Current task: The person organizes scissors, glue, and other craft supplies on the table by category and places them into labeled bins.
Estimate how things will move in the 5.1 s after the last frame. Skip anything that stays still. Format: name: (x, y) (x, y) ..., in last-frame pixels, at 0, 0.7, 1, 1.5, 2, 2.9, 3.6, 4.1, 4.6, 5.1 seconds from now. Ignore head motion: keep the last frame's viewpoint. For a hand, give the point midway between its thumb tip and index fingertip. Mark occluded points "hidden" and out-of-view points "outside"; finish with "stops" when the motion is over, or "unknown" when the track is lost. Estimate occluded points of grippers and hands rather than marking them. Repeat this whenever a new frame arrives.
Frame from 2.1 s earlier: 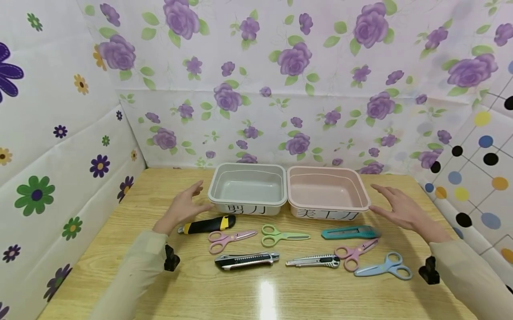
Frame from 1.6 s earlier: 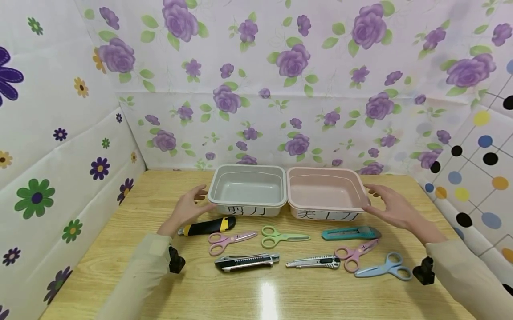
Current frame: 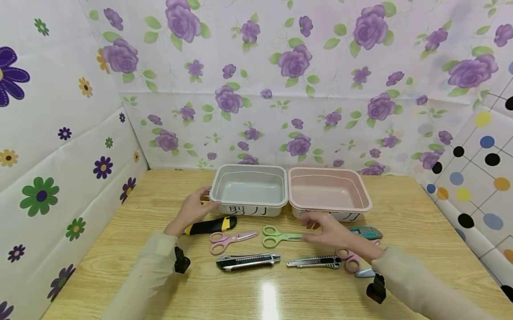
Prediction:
green scissors: (283, 236) (283, 236) (283, 236) (283, 237) (283, 237) (283, 234) (281, 226) (276, 207) (267, 193) (261, 189)
right hand: (296, 227) (292, 232) (290, 233) (288, 236) (288, 237) (290, 232) (290, 224) (285, 206) (276, 192) (268, 188)

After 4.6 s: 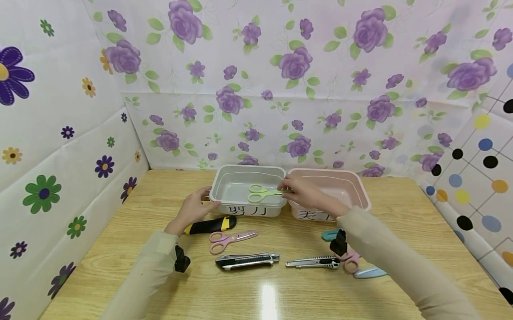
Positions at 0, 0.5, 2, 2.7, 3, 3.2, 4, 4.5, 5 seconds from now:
green scissors: (267, 193) (261, 189) (253, 197) (244, 200) stops
right hand: (276, 193) (268, 188) (255, 193) (253, 190) (253, 190) (254, 190) (250, 205) (245, 219) (241, 228)

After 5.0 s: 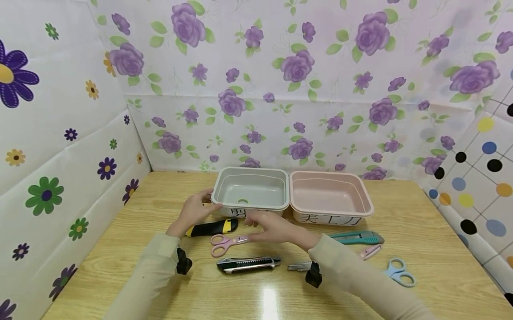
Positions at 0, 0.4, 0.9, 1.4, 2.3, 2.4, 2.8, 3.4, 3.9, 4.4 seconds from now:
pink scissors: (232, 242) (232, 242) (232, 242) (232, 242) (234, 242) (234, 242) (235, 242) (238, 236) (240, 228) (241, 214)
right hand: (243, 230) (242, 230) (245, 233) (242, 237) (244, 239) (245, 239) (247, 238) (250, 231) (251, 223) (252, 211)

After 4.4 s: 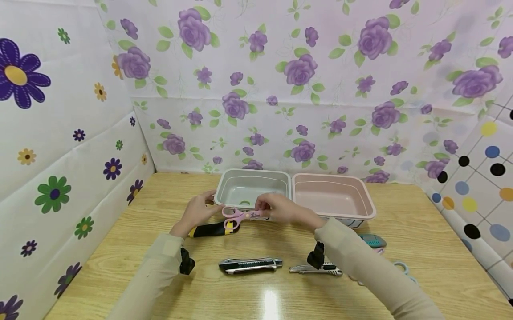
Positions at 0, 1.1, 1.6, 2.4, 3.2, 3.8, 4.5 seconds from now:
pink scissors: (244, 215) (250, 193) (253, 196) stops
right hand: (254, 212) (259, 192) (262, 194) (258, 194) (257, 188) (267, 187) (294, 197)

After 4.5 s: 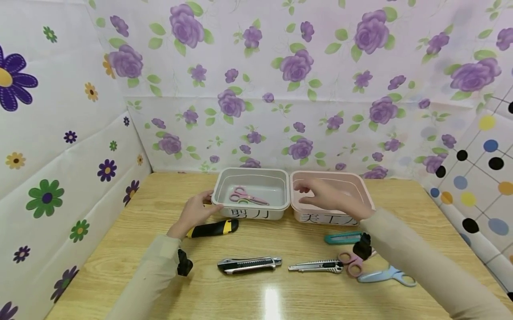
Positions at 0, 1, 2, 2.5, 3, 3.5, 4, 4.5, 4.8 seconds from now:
pink scissors: (358, 259) (358, 259) (358, 259) (363, 253) (365, 252) (364, 253) (365, 250) (367, 236) (364, 228)
right hand: (292, 196) (336, 228) (358, 255) (357, 254) (358, 254) (358, 255) (361, 254) (362, 243) (357, 235)

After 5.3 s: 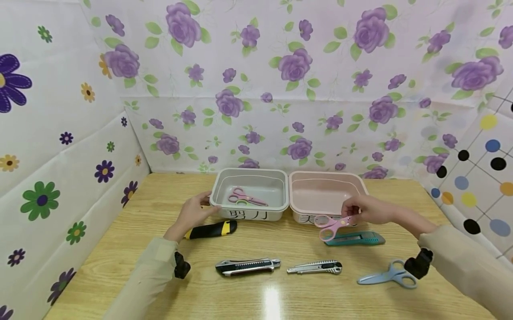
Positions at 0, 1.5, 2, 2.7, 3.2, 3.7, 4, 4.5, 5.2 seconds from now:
pink scissors: (338, 223) (280, 190) (263, 188) (252, 194) (251, 195) (250, 196) stops
right hand: (340, 220) (282, 188) (266, 188) (253, 193) (254, 194) (252, 194) (250, 192) (257, 185) (275, 192)

